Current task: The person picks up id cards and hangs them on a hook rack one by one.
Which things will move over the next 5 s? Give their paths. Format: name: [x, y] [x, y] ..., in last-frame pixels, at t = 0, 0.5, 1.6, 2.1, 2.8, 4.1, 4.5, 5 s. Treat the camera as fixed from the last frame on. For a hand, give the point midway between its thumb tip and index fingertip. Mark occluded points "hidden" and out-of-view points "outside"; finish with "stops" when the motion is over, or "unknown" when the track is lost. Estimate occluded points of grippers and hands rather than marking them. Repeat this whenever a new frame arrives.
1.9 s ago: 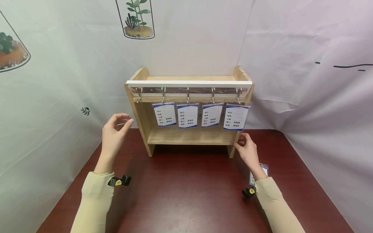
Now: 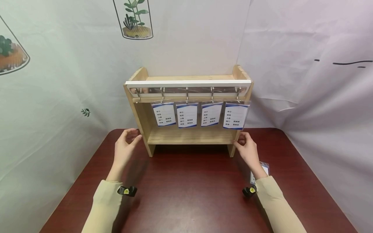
left hand: [134, 133] [139, 136] [144, 138] stops
right hand: [235, 138] [235, 138] [235, 138] [234, 138] [243, 147] [267, 166] [265, 166] [265, 168]

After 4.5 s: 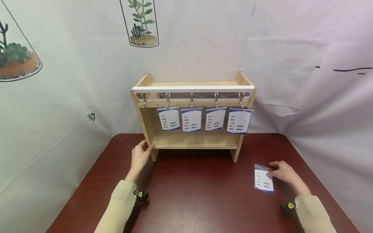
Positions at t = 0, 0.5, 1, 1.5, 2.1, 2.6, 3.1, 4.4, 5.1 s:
white and blue ID card in clear sleeve: [264, 179] [264, 178] [263, 178] [263, 178] [262, 178] [261, 176] [262, 174] [261, 173] [257, 170]
right hand: [269, 171] [268, 173] [269, 173] [268, 173] [268, 173] [268, 171] [269, 168] [267, 166] [263, 163]

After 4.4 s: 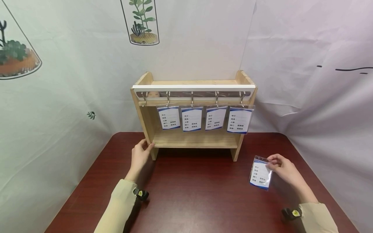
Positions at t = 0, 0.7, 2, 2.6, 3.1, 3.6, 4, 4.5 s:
white and blue ID card in clear sleeve: [261, 172] [257, 170] [244, 162] [237, 161] [229, 159] [224, 154] [219, 151] [211, 143]
right hand: [267, 165] [263, 162] [250, 156] [243, 154] [235, 152] [231, 146] [227, 142] [220, 134]

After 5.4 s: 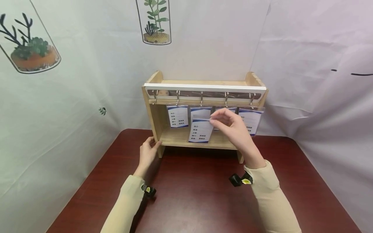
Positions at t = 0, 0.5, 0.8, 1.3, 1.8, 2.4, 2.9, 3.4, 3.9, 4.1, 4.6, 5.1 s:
white and blue ID card in clear sleeve: [201, 130] [186, 124] [176, 122] [165, 118] [156, 119] [154, 121] [152, 120] [149, 120] [149, 120] [150, 120] stops
right hand: [209, 120] [193, 112] [181, 110] [168, 105] [158, 105] [154, 103] [154, 101] stops

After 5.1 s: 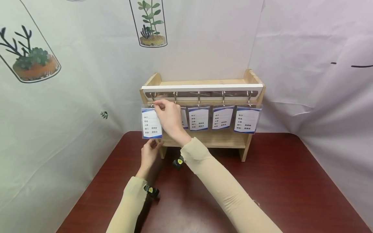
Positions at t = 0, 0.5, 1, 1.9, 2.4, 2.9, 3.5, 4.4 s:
right hand: [150, 103] [150, 102] [152, 103] [152, 104] [156, 108] [167, 113] [189, 118] [242, 117]

